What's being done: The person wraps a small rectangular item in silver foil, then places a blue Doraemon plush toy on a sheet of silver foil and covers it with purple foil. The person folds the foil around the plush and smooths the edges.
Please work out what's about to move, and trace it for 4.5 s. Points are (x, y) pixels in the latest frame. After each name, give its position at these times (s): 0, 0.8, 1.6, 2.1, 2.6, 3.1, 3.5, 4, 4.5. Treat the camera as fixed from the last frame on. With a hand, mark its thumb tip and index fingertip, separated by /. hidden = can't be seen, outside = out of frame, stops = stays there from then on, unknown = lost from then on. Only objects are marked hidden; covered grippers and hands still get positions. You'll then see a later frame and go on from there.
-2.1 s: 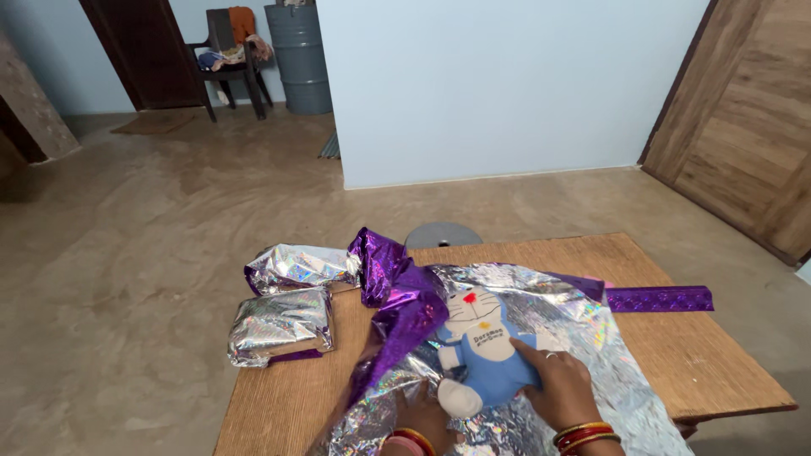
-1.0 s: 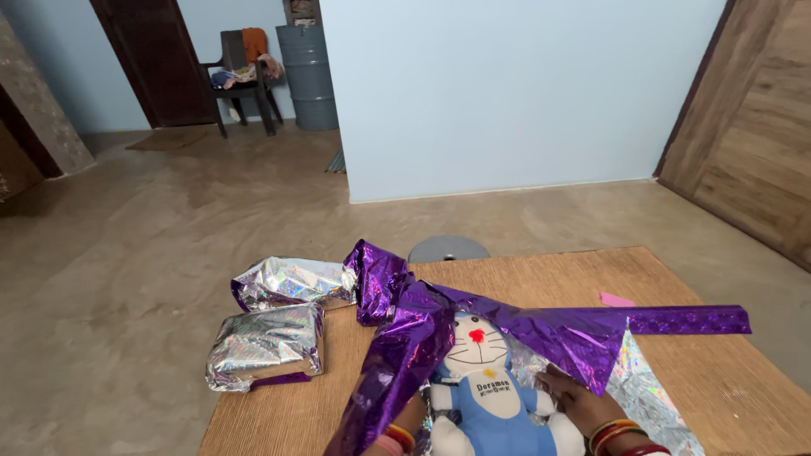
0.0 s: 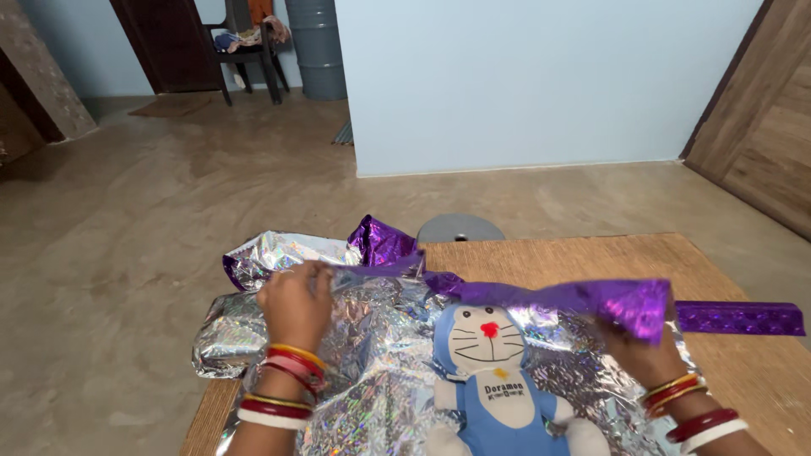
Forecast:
purple and silver foil sheet: (424, 361) (428, 343) (449, 312) (436, 337) (434, 341) (432, 331) (428, 336) (431, 343) (435, 345)
left hand: (328, 271)/(322, 270) (269, 257)/(259, 262) (403, 353)/(413, 324) (424, 384)/(406, 343) (420, 390)/(410, 364) (425, 384)/(417, 351) (425, 390)/(410, 350) (408, 390)/(387, 351) (406, 383)/(390, 349)
right hand: (598, 321)/(596, 298) (640, 256)/(638, 243) (533, 344)/(515, 314) (536, 378)/(525, 350) (538, 372)/(533, 341) (534, 372)/(525, 349) (532, 376)/(528, 349) (553, 376)/(549, 342) (565, 376)/(561, 341)

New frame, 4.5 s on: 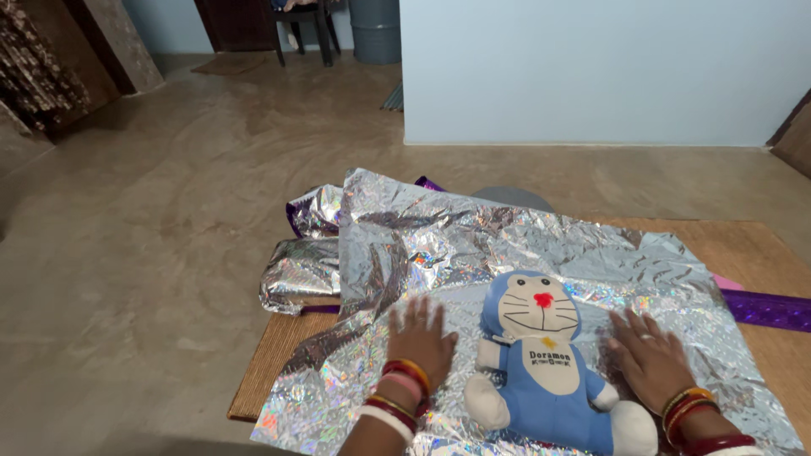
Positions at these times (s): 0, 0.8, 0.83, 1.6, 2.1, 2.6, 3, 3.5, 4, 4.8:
blue Doraemon plush toy: (546, 357) (546, 357) (546, 357) (546, 357) (546, 357) (546, 357) (533, 354) (512, 331) (513, 328) (587, 365)
purple and silver foil sheet: (482, 304) (481, 321) (480, 320) (487, 322) (483, 323) (484, 323) (487, 326) (459, 318) (558, 328) (592, 334)
left hand: (453, 334)/(439, 302) (469, 344)/(462, 310) (467, 343)/(459, 309) (482, 345)/(480, 313) (463, 351)/(454, 316) (445, 351)/(433, 318) (393, 323)/(375, 283) (349, 331)/(328, 302) (366, 307)/(352, 309) (581, 303)/(560, 319)
right hand: (611, 347)/(611, 314) (602, 357)/(605, 322) (605, 358)/(608, 323) (590, 367)/(586, 329) (622, 371)/(625, 337) (651, 365)/(662, 335) (527, 447)/(546, 326) (527, 409)/(514, 334) (502, 431)/(510, 334) (512, 376)/(517, 339)

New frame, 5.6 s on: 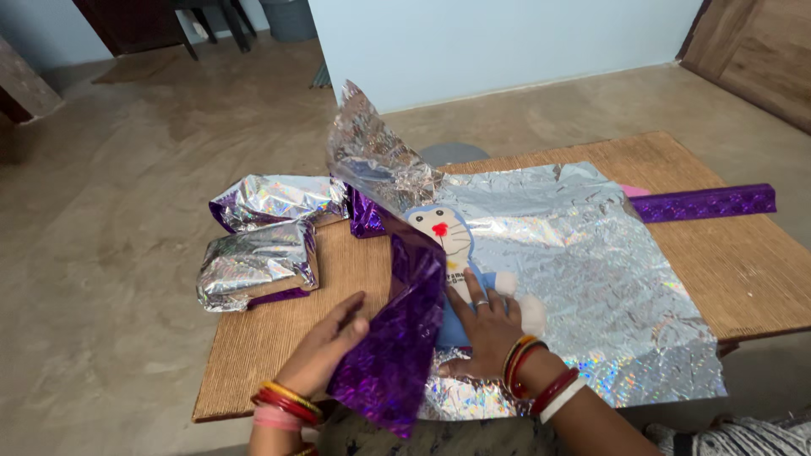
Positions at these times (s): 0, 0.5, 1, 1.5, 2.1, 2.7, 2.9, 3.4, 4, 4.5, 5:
blue Doraemon plush toy: (456, 272) (455, 269) (457, 241) (451, 220) (446, 230) (443, 218) hidden hidden hidden hidden hidden
purple and silver foil sheet: (513, 266) (516, 265) (510, 265) (513, 275) (509, 278) (520, 264) (476, 280) (495, 270) (494, 264) stops
left hand: (364, 323)/(359, 297) (439, 420)/(392, 295) (459, 351)/(439, 288) (489, 347)/(473, 286) (496, 352)/(477, 299) (516, 368)/(475, 300) (516, 368)/(476, 301) (515, 370)/(478, 301) (510, 377)/(476, 303) (519, 375)/(480, 298) (531, 371)/(481, 301)
right hand: (440, 373)/(450, 286) (459, 385)/(452, 285) (455, 357)/(455, 297) (480, 371)/(484, 364) (531, 269)/(513, 255) (464, 272)/(440, 245) (479, 259)/(460, 226) (510, 245)/(499, 218) (491, 276)/(494, 251) (494, 299)/(491, 273) (498, 308)/(490, 277)

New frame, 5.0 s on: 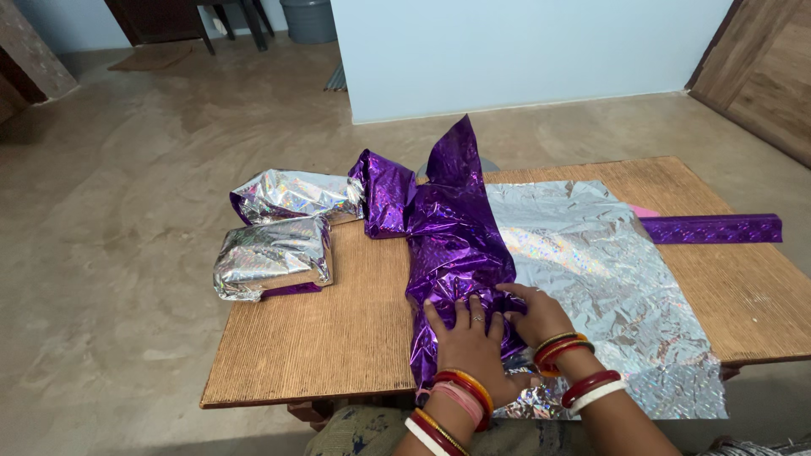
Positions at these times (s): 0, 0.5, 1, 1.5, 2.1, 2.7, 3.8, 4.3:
purple and silver foil sheet: (509, 272) (505, 272) (488, 272) (481, 261) (481, 271) (471, 270) (465, 275) (472, 276)
left hand: (541, 381)/(492, 309) (543, 369)/(495, 311) (506, 347)/(502, 325) (517, 337)/(522, 308) (456, 302)/(461, 271) (446, 294)/(437, 276) (474, 294)/(447, 288) (460, 281)/(444, 283)
right hand: (507, 317)/(499, 286) (507, 319)/(491, 291) (508, 310)/(489, 286) (520, 305)/(520, 263) (494, 359)/(490, 299) (512, 370)/(497, 297) (605, 296)/(591, 299) (593, 305)/(578, 294)

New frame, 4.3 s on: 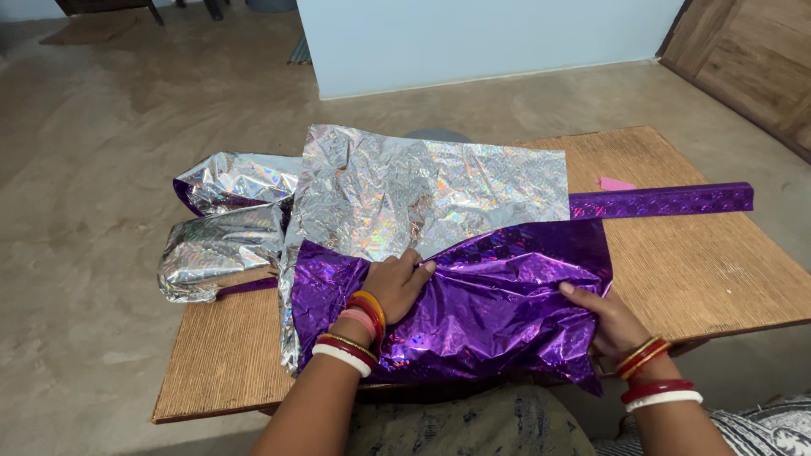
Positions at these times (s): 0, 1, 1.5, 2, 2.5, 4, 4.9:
left hand: (432, 266)/(416, 268) (433, 273)/(417, 267) (424, 271)/(415, 264) (426, 272)/(417, 262) (433, 274)/(422, 255) (458, 304)/(452, 280) (466, 325)/(440, 268)
right hand: (567, 285)/(552, 274) (548, 286)/(533, 281) (544, 275)/(533, 284) (607, 321)/(593, 295) (614, 331)/(612, 291) (457, 397)/(463, 299) (475, 416)/(466, 299)

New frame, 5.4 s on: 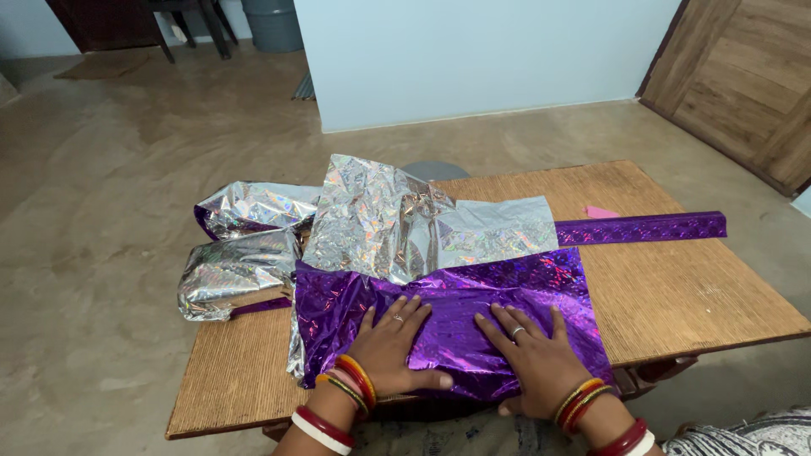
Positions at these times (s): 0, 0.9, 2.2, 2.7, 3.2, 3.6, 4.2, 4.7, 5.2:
purple and silver foil sheet: (446, 279) (439, 296) (441, 305) (445, 302) (444, 321) (446, 317) (444, 305) (446, 290) (444, 287)
left hand: (452, 388)/(424, 306) (390, 413)/(421, 328) (381, 378)/(407, 327) (383, 355)/(398, 326) (298, 371)/(319, 323) (298, 422)/(307, 329) (331, 383)/(339, 342) (322, 342)/(326, 327) (320, 337)/(316, 326)
right hand: (508, 417)/(478, 315) (528, 387)/(482, 329) (568, 380)/(566, 287) (558, 340)/(551, 332) (572, 343)/(570, 337) (569, 336)/(571, 334) (569, 333)/(564, 335) (564, 323)/(558, 329) (562, 308)/(551, 311)

